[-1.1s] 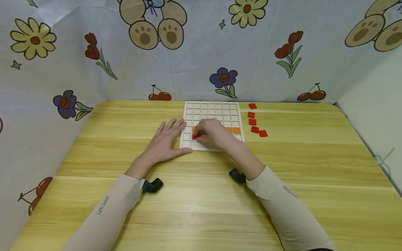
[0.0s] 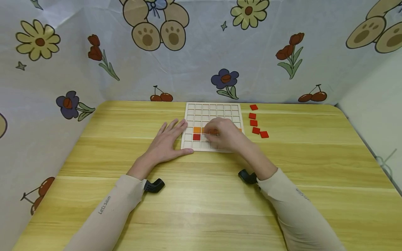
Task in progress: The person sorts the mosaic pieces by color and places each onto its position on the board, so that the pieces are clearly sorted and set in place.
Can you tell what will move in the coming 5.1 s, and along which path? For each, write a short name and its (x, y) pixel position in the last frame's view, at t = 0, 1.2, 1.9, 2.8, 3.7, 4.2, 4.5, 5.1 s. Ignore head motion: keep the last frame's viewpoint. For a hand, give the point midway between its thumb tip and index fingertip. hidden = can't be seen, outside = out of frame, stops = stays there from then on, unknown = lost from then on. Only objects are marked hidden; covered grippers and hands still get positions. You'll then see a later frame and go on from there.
red square mosaic tile: (264, 135) (264, 135) (265, 135) (245, 128) (214, 133) (206, 136) stops
right hand: (208, 135) (269, 134) (270, 135) (250, 130) (217, 136) (208, 138) stops

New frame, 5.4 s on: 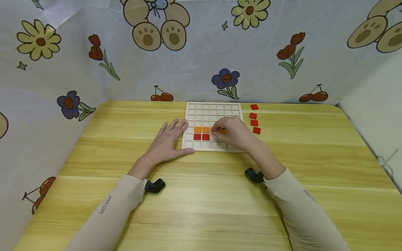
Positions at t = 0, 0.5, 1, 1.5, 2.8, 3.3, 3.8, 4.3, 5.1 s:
red square mosaic tile: (257, 130) (257, 130) (257, 130) (256, 131) (250, 128) (226, 130) (218, 136) (214, 137) (214, 137)
right hand: (215, 133) (232, 128) (258, 128) (260, 132) (252, 129) (228, 132) (219, 137) (217, 140) (225, 133)

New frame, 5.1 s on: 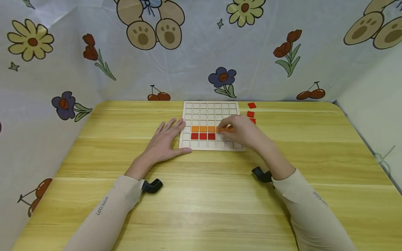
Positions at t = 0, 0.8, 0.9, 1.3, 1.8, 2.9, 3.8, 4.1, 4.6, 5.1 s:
red square mosaic tile: (253, 121) (253, 121) (252, 122) (251, 124) (250, 124) (225, 134) (220, 137) stops
right hand: (222, 132) (253, 121) (255, 122) (255, 125) (254, 125) (228, 136) (222, 139) (224, 136) (240, 124) (253, 118)

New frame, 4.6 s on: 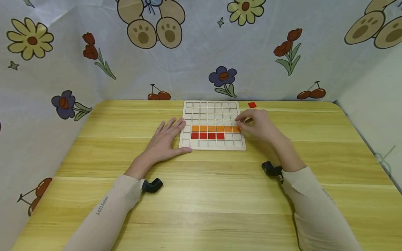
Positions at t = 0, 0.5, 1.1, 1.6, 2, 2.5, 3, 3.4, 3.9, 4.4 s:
red square mosaic tile: (250, 114) (251, 114) (250, 121) (247, 122) (245, 124) (235, 129) (230, 133) stops
right hand: (240, 123) (253, 118) (254, 121) (250, 123) (247, 124) (236, 131) (231, 136) (230, 137) (231, 139) (239, 120)

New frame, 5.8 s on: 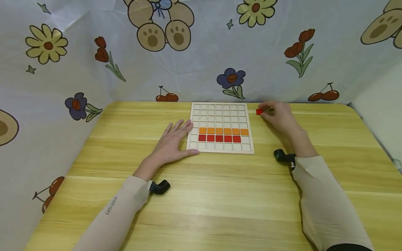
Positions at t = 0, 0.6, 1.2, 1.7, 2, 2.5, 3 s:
red square mosaic tile: (259, 112) (251, 119) (253, 133) (250, 137) (248, 139) stops
right hand: (264, 111) (255, 119) (256, 134) (254, 139) (252, 140) (251, 141) (252, 137)

